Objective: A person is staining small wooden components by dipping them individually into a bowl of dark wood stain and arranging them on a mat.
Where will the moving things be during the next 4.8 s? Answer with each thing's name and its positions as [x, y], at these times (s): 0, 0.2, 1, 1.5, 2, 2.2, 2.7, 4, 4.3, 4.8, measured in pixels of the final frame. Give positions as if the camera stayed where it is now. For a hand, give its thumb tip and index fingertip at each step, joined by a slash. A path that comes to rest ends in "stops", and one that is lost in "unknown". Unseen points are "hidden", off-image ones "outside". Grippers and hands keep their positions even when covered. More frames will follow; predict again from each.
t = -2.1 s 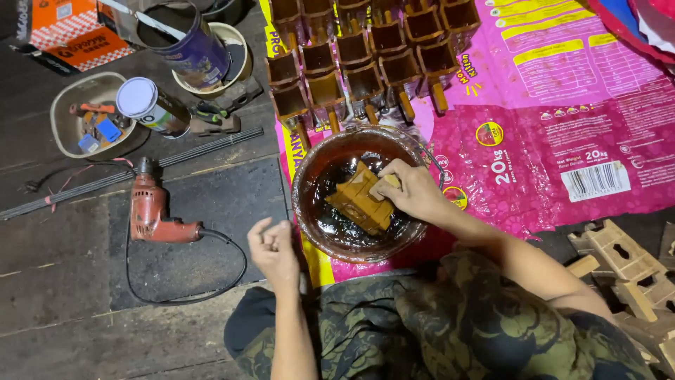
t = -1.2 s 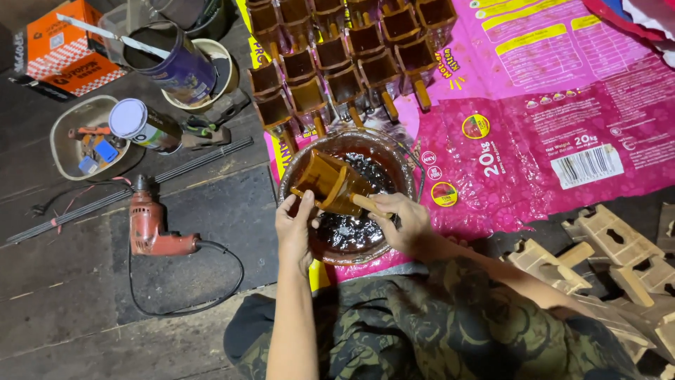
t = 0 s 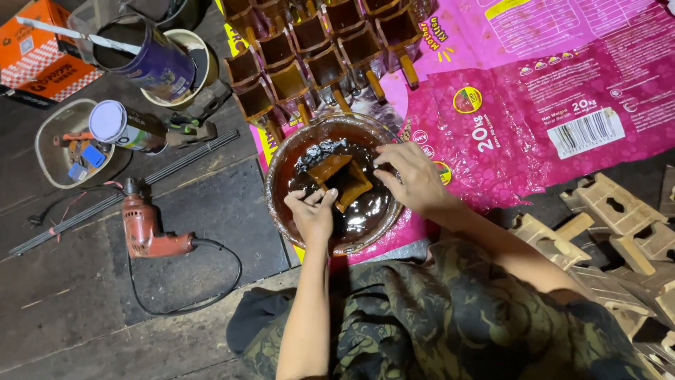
wooden holder with peg: [340, 180] [337, 177] [305, 161] [286, 161] [324, 178] [330, 191] [327, 190] [326, 178] [331, 183] [332, 184]
left hand: [335, 194]/[305, 193] [328, 194]/[296, 195] [300, 194]/[255, 201] [292, 225]/[232, 244] [330, 217]/[285, 212] [325, 212]/[289, 205] [340, 231]/[290, 223] [335, 214]/[288, 207] [342, 218]/[297, 210] [335, 213]/[294, 203]
right hand: [376, 173]/[376, 163] [365, 168]/[366, 151] [329, 158]/[327, 123] [343, 180]/[348, 131] [352, 185]/[360, 158] [346, 180]/[344, 163] [357, 194]/[365, 172] [354, 184]/[361, 159] [362, 189]/[374, 164] [359, 173]/[365, 149]

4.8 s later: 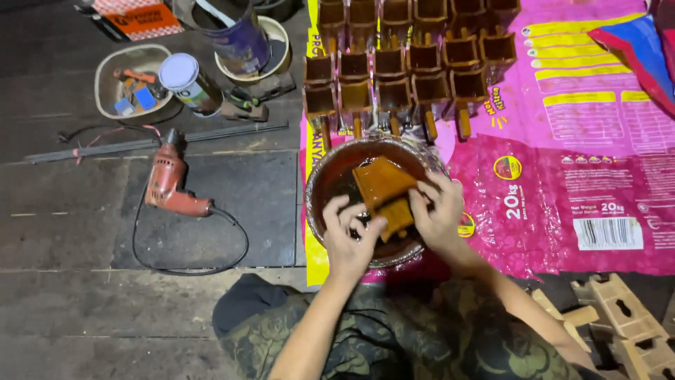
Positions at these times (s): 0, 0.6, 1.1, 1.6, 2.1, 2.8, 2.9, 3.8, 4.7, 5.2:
wooden holder with peg: [387, 194] [382, 199] [391, 193] [385, 197] [381, 200] [462, 159] [506, 142] [500, 93] stops
stain bucket with wire handle: [377, 203] [377, 203] [377, 203] [377, 203] [377, 203] [377, 203] [377, 203] [377, 203] [379, 199] [361, 205]
left hand: [384, 222]/[347, 200] [375, 216]/[347, 198] [389, 229]/[351, 204] [381, 223]/[345, 198] [372, 215]/[343, 195] [366, 174]/[341, 155] [346, 162]/[326, 147] [334, 160]/[311, 147] [324, 162]/[310, 150] [280, 210]/[274, 203]
right hand: [412, 193]/[429, 173] [403, 190]/[414, 171] [421, 201]/[434, 181] [411, 195]/[432, 173] [399, 188]/[412, 168] [506, 139]/[536, 120] [550, 113]/[580, 98] [523, 71]/[535, 70] [553, 102]/[549, 111] [464, 217]/[471, 204]

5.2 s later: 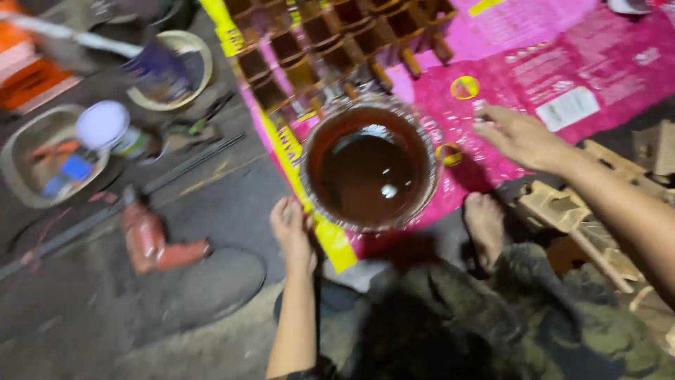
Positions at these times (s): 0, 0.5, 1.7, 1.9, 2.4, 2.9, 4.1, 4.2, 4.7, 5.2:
wooden holder with peg: [554, 206] [554, 206] [554, 206] [554, 206] [549, 195] [540, 184] [381, 192] [380, 193] [373, 194] [379, 183]
stain bucket with wire handle: [369, 166] [376, 163] [400, 189] [400, 189] [409, 190] [405, 190] [398, 189] stops
left hand: [297, 204]/[286, 201] [327, 196]/[317, 195] [371, 243]/[367, 234] [370, 244]/[363, 234] [374, 249]/[366, 238] [368, 251]/[351, 239] [358, 254]/[343, 241] [357, 253]/[343, 242] [339, 261]/[315, 253] [364, 217]/[338, 203]
right hand: [476, 129]/[473, 116] [474, 140]/[472, 137] [463, 159]/[463, 167] [467, 155]/[464, 163] [591, 172]/[601, 153] [601, 176]/[594, 185] [415, 198]/[405, 197] [411, 198]/[400, 191] [400, 200]/[382, 187] [426, 195]/[420, 189]

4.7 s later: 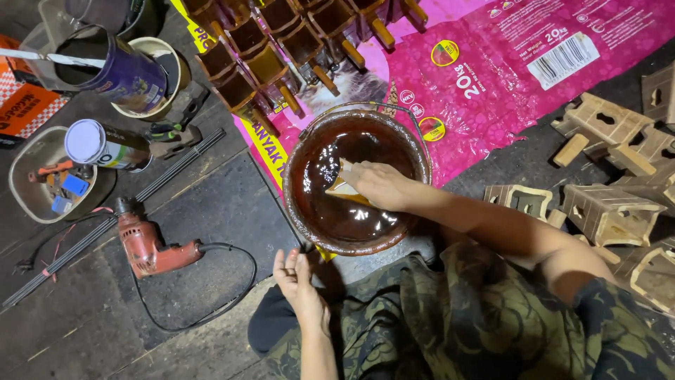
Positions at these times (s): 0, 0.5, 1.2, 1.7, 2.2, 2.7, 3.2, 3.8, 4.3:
wooden holder with peg: [352, 184] [352, 174] [355, 179] [342, 174] [363, 186] [357, 183] [364, 174] [356, 173] [357, 198]
left hand: [299, 259]/[280, 252] [311, 214]/[285, 203] [316, 189]/[311, 188] [332, 192]/[311, 183] [348, 194]/[315, 189] [350, 195]/[319, 190] [351, 204]/[312, 196] [357, 223]/[300, 215] [356, 216]/[322, 204]
right hand: [363, 191]/[343, 179] [376, 186]/[368, 180] [395, 213]/[389, 204] [379, 238]/[383, 199] [426, 169]/[433, 147] [411, 166]/[412, 147] [377, 171]/[384, 135] [386, 185]/[407, 142] [375, 181]/[387, 155]

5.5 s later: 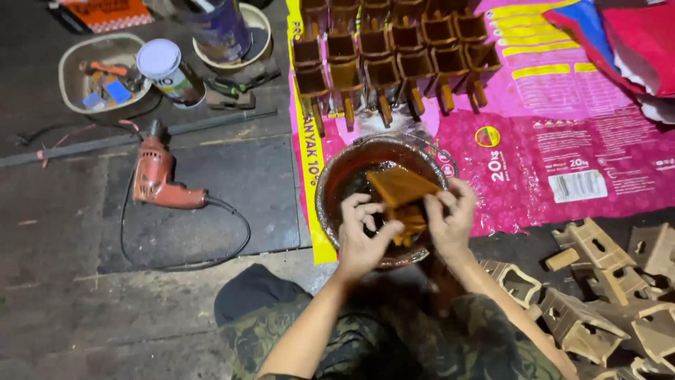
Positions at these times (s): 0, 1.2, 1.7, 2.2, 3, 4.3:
wooden holder with peg: [403, 199] [393, 193] [402, 181] [411, 186] [404, 189] [413, 194]
left hand: [400, 225]/[367, 198] [402, 211]/[385, 162] [419, 188]/[384, 131] [414, 213]/[364, 183] [388, 197]/[355, 172] [399, 222]/[368, 188]
right hand: [425, 197]/[443, 185] [406, 204]/[394, 157] [412, 191]/[413, 144] [424, 180]/[458, 156] [423, 188]/[440, 163] [432, 215]/[454, 192]

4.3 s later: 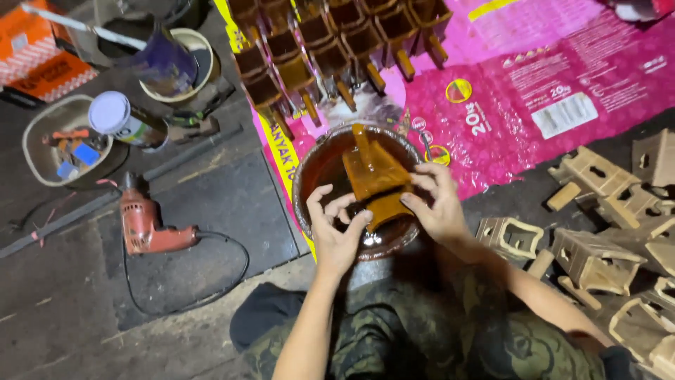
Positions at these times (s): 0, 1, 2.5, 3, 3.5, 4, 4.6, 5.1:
wooden holder with peg: [378, 182] [382, 182] [278, 141] [285, 142] [313, 140] [309, 138] [304, 137] [303, 138]
stain bucket with wire handle: [360, 191] [360, 191] [360, 191] [366, 190] [383, 191] stops
left hand: [369, 214]/[331, 188] [374, 210]/[335, 185] [262, 149]/[241, 146] [273, 146]/[250, 144] [298, 146]/[279, 144] [295, 144]/[277, 146] [290, 142]/[277, 139] [289, 143]/[276, 141]
right hand: [403, 196]/[419, 168] [402, 194]/[418, 170] [465, 172]/[491, 151] [424, 200]/[426, 185] [442, 197]/[445, 180] stops

